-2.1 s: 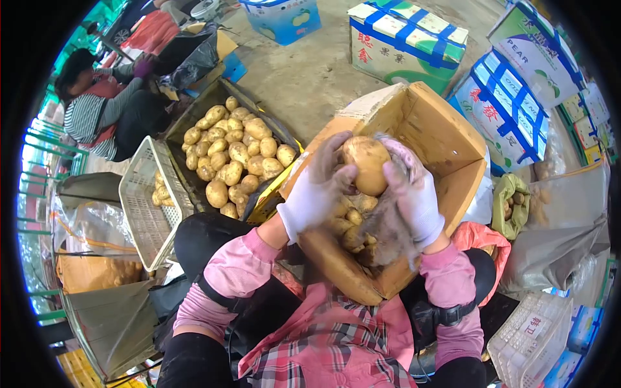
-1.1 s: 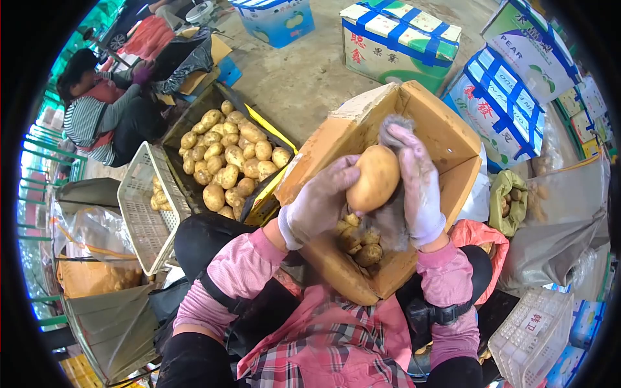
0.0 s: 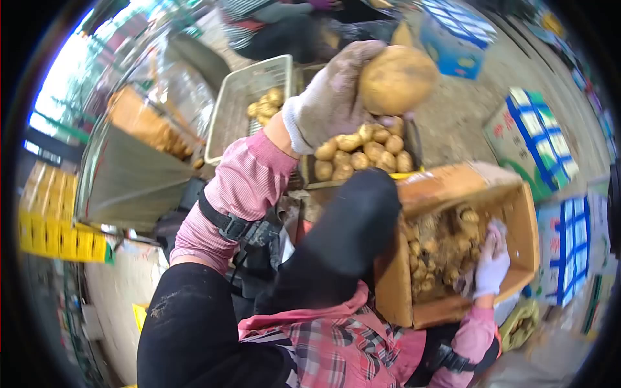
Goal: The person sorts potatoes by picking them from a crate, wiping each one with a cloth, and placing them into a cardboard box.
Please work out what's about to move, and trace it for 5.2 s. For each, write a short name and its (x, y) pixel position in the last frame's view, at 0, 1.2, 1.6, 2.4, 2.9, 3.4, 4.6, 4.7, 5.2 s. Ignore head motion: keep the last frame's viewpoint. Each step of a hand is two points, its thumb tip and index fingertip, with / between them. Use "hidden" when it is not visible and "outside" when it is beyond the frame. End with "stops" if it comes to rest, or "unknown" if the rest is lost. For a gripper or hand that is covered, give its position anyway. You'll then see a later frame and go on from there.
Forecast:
grey wiping cloth: (477, 264) (465, 242) (475, 253) (540, 297) (540, 302) (524, 286) (513, 258) (498, 276) (487, 274)
large round potato: (398, 80) (323, 114) hidden hidden hidden hidden hidden hidden hidden
smooth oval potato: hidden hidden hidden hidden hidden hidden (496, 243) (489, 249) (485, 256)
left hand: (382, 63)/(409, 76) (313, 120)/(314, 111) (331, 120)/(325, 110) (405, 240)/(403, 233) (431, 248)/(431, 246) (504, 246)/(512, 237) (501, 210)/(501, 244) (503, 220)/(494, 245) (501, 249)/(502, 250)
right hand: (492, 235)/(490, 228) (459, 246)/(462, 242) (488, 235)/(496, 221) (543, 294)/(562, 281) (545, 296)/(563, 282) (505, 252)/(520, 232) (530, 242)/(528, 227) (511, 237)/(511, 231) (510, 239)/(506, 230)

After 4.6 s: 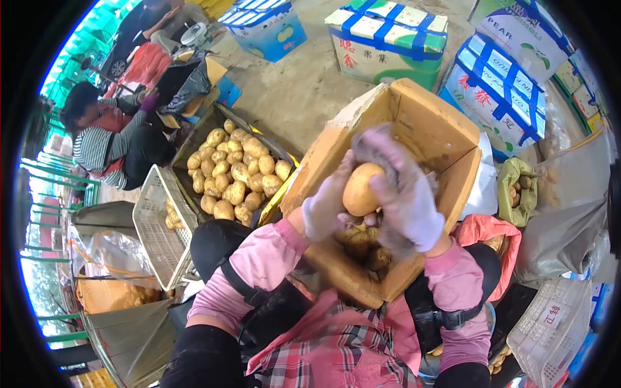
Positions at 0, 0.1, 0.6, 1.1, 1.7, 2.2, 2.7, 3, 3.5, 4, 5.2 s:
grey wiping cloth: (390, 189) (397, 215) (387, 222) (388, 246) (370, 267) (384, 214) (449, 181) (486, 169) (460, 174) (438, 214) (435, 196)
smooth oval potato: (363, 189) (368, 198) (369, 208) (158, 224) (201, 205) hidden hidden hidden hidden hidden hidden
left hand: (349, 152)/(381, 179) (358, 159)/(381, 182) (379, 187)/(391, 180) (151, 224)/(159, 197) (209, 205)/(193, 197) (222, 190)/(208, 184) (387, 166)/(393, 163) (345, 223)/(343, 218) (382, 202)/(385, 191) (363, 172)/(370, 152) (354, 150)/(383, 154)
right hand: (395, 154)/(383, 141) (374, 169)/(374, 160) (378, 169)/(371, 162) (372, 202)/(369, 198) (368, 277)/(360, 259) (389, 212)/(370, 188) (456, 167)/(447, 135) (485, 195)/(485, 165) (467, 185)/(462, 151) (362, 187)/(354, 160) (379, 165)/(375, 147)

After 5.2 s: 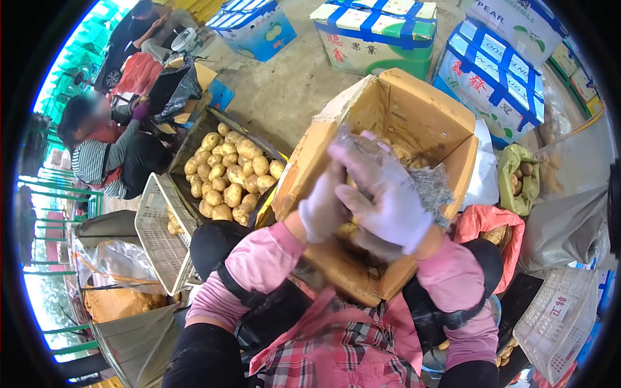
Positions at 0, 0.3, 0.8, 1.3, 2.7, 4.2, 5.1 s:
grey wiping cloth: (422, 192) (397, 204) (390, 225) (350, 227) (398, 152) (426, 198) (387, 195)
oblong tan potato: hidden (368, 192) (367, 204) (335, 198) hidden hidden hidden
oblong tan potato: hidden hidden hidden hidden hidden (337, 186) (354, 159)
left hand: (337, 147)/(368, 150) (348, 147)/(384, 169) (371, 172)/(384, 166) (326, 167)/(347, 173) (226, 96)/(231, 93) (333, 153)/(359, 144) (339, 139)/(370, 155)
right hand: (359, 163)/(355, 144) (392, 129)/(384, 124) (385, 144)/(374, 155) (345, 162)/(342, 158) (422, 93)/(417, 89) (359, 178)/(345, 144) (377, 129)/(371, 110)

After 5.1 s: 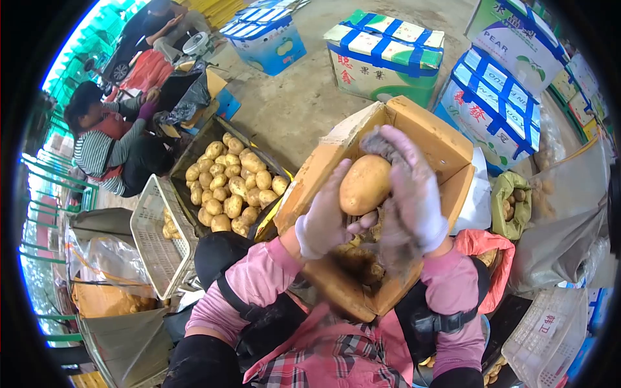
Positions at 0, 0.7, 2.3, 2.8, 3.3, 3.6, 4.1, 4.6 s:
grey wiping cloth: (393, 218) (371, 240) (366, 205) (439, 173) (503, 223) (504, 216) (485, 218) (413, 208)
oblong tan potato: (365, 184) (360, 210) hidden hidden hidden hidden hidden hidden
left hand: (353, 164)/(379, 182) (363, 191)/(378, 180) (224, 141)/(222, 136) (302, 83)/(311, 84) (427, 195)/(423, 182) (420, 191)/(421, 179) (402, 195)/(401, 189) (364, 151)/(383, 156)
right hand: (388, 159)/(384, 141) (370, 172)/(365, 166) (364, 180)/(366, 171) (463, 135)/(460, 129) (523, 201)/(520, 192) (524, 201)/(519, 190) (501, 192)/(501, 178) (419, 186)/(422, 152)

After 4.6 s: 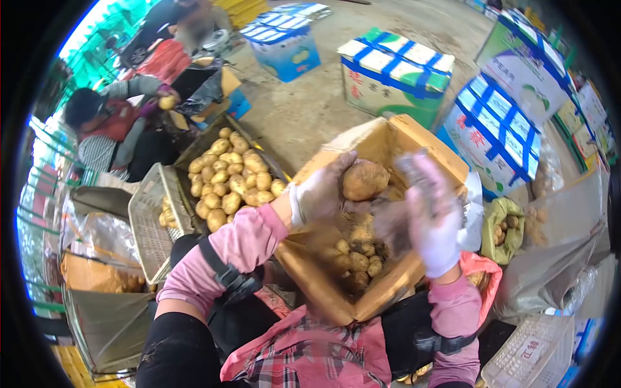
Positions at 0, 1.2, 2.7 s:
grey wiping cloth: (396, 215) (347, 203) (384, 219)
left hand: (358, 161)/(376, 167) (302, 177)/(319, 181) (341, 228)/(341, 187)
right hand: (404, 195)/(409, 164) (303, 205)/(301, 183) (327, 186)/(327, 173)

